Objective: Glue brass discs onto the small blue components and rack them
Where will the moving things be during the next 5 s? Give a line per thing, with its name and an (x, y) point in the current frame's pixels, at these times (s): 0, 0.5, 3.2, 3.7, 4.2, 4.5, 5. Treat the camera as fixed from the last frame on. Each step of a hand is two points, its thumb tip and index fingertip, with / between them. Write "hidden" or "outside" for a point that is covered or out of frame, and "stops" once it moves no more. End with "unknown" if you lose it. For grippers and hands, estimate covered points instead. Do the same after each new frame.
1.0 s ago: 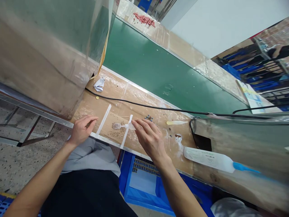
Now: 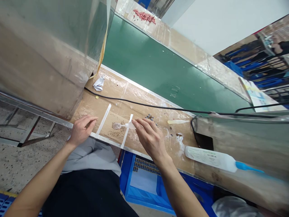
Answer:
wooden toothpick: (123, 116) (123, 116) (123, 116) (123, 116) (124, 114) (127, 120) (126, 127)

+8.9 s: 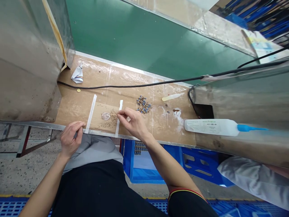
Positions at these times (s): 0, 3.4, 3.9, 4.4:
small blue and brass component: hidden (134, 110) (129, 112) (119, 115)
right hand: (119, 115)/(119, 118) (137, 111)/(136, 112) (130, 113)/(128, 111) (121, 116)/(121, 114)

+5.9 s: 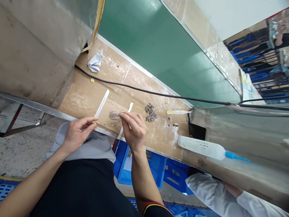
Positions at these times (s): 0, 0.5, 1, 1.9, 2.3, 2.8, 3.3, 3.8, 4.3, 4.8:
small blue and brass component: (117, 116) (123, 114) (121, 114) (119, 116) (119, 116) (122, 118) (119, 117) (113, 131) (110, 133) (109, 135)
brass disc: (95, 122) (94, 121) (94, 121) (95, 122) (95, 122) (98, 126) (98, 127) (105, 130) (106, 133) (108, 134)
left hand: (97, 124)/(98, 119) (97, 124)/(97, 118) (97, 124)/(97, 117) (97, 124)/(97, 118) (97, 124)/(98, 118) (100, 128)/(100, 123) (101, 129)/(100, 124) (105, 133)/(108, 127) (106, 135)/(111, 128) (106, 137)/(113, 130)
right hand: (123, 118)/(118, 115) (128, 116)/(124, 114) (126, 116)/(123, 114) (125, 118)/(121, 116) (126, 119)/(121, 118) (127, 120)/(123, 119) (126, 120)/(122, 118) (118, 135)/(114, 134) (116, 136)/(111, 133) (116, 141)/(109, 136)

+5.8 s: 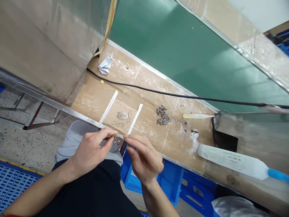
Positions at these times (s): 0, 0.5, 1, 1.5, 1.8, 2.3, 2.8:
small blue and brass component: (117, 140) (119, 143) (125, 145) (152, 158) (162, 163) (145, 160) (145, 162)
brass disc: (117, 136) (119, 138) (124, 140) hidden hidden hidden hidden
left hand: (113, 138)/(119, 135) (116, 139)/(120, 139) (119, 141)/(121, 145) (128, 148)/(127, 144) (131, 153)/(127, 148) (133, 157)/(127, 150) (131, 155)/(125, 149)
right hand: (124, 144)/(123, 139) (122, 140)/(121, 139) (125, 142)/(126, 142) (132, 157)/(134, 153) (162, 163)/(161, 160) (146, 155)/(146, 155) (145, 156)/(146, 157)

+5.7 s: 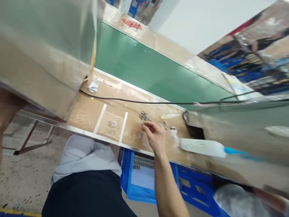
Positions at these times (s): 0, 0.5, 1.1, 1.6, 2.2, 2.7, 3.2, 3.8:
small blue and brass component: (143, 124) (131, 126) (117, 123) (116, 124) (115, 125) (116, 124) (117, 124) (119, 124)
right hand: (143, 125)/(143, 124) (134, 126)/(134, 124) (123, 125)/(119, 124) (120, 125)/(116, 124) (120, 125)/(116, 124) (122, 125)/(117, 123) (122, 125)/(117, 124) (124, 124)/(120, 123)

